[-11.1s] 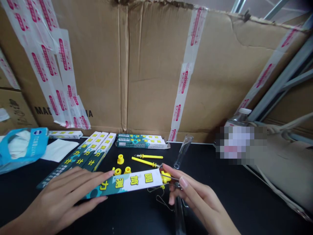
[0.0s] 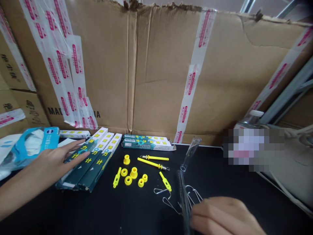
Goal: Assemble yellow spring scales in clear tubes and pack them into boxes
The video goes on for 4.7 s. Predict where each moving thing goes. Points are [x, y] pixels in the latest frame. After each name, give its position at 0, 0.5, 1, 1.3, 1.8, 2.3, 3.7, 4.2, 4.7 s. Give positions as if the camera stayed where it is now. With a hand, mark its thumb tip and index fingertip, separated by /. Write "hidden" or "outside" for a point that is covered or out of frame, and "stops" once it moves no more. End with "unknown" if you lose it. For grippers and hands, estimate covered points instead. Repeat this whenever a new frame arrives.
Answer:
clear plastic tube: [184, 199] [184, 199] [176, 201] [172, 203] [181, 186] [200, 166] [206, 165] stops
left hand: [85, 149]/[84, 142] [108, 185]/[119, 175] [115, 190]/[124, 184] [112, 189]/[121, 183] [107, 191]/[118, 186] [100, 186]/[116, 182] [101, 185]/[113, 182] stops

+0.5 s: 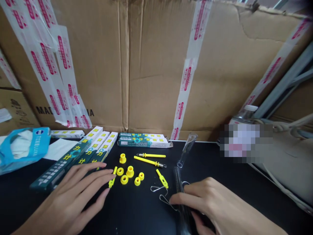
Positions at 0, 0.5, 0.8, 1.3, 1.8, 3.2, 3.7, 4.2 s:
clear plastic tube: [180, 198] [173, 198] [168, 201] [177, 184] [197, 163] [202, 162] stops
left hand: [102, 186]/[114, 175] [110, 191]/[120, 184] [107, 190]/[116, 184] [102, 192]/[114, 186] [95, 188]/[111, 182] [95, 187]/[109, 182] stops
right hand: [201, 215]/[173, 207] [187, 206]/[169, 204] [185, 203]/[169, 202] [182, 182]/[172, 178] [191, 163]/[194, 160] [202, 187]/[212, 187] unknown

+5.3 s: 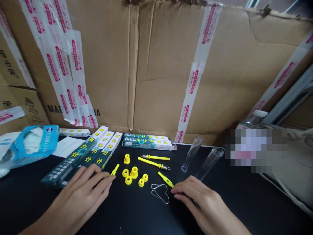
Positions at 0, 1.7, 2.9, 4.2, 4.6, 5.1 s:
yellow rod with spring: [153, 163] [153, 163] [153, 163] [153, 163] [150, 163] [155, 180]
left hand: [97, 183]/[114, 183] [100, 185]/[114, 183] [98, 185]/[113, 183] [97, 186]/[113, 186] [119, 187]/[125, 174] [124, 181]/[129, 181]
right hand: [179, 190]/[172, 196] [181, 210]/[170, 217] [177, 183]/[175, 187] [173, 181]/[167, 178] [156, 165]/[158, 167] [168, 190]/[159, 179]

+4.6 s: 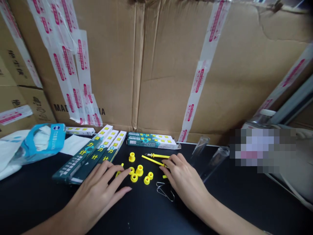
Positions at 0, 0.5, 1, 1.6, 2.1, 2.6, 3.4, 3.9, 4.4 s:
yellow rod with spring: [155, 161] [161, 178] [156, 193] [161, 203] [160, 204] [160, 203] [149, 183] [135, 167] [131, 170]
yellow ring cap: [134, 178] [133, 182] [140, 180] [137, 187] [138, 199] [140, 201] [136, 191] [132, 186] [132, 185]
left hand: [126, 184]/[131, 172] [131, 179]/[135, 179] [129, 186]/[138, 189] [137, 185]/[140, 186] [139, 196]/[147, 190] [143, 205]/[148, 198] [140, 196]/[139, 191] [138, 194]/[130, 182] [141, 187]/[140, 184]
right hand: [161, 163]/[163, 166] [174, 188]/[165, 177] [166, 195]/[159, 198] [170, 199]/[168, 203] [169, 205]/[164, 206] [169, 206]/[166, 210] [180, 196]/[179, 188] [172, 193]/[163, 193] [175, 196]/[168, 200]

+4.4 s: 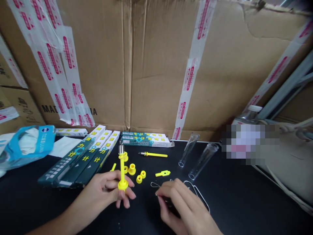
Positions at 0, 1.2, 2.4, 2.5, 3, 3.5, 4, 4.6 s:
yellow rod with spring: [122, 170] [131, 185] [130, 180] [129, 180] [127, 181] [126, 181] [124, 176] [127, 178]
yellow ring cap: [123, 185] [133, 191] [130, 185] [130, 184] [128, 185] [128, 184] [124, 175] [126, 177]
metal wire hook: hidden [144, 226] [141, 214] [142, 213] [144, 215] [144, 212] [138, 223] [144, 208]
left hand: [131, 186]/[132, 184] [140, 196]/[144, 188] [142, 194]/[144, 195] [142, 194]/[144, 195] [142, 197]/[142, 197] [143, 197]/[141, 199] [141, 190]/[137, 191] [140, 190]/[139, 193]
right hand: [165, 194]/[158, 198] [135, 215]/[134, 220] [144, 199]/[145, 199] [145, 197]/[145, 198] [146, 196]/[145, 196] [145, 193]/[148, 198] [137, 215]/[141, 207] [148, 195]/[148, 192]

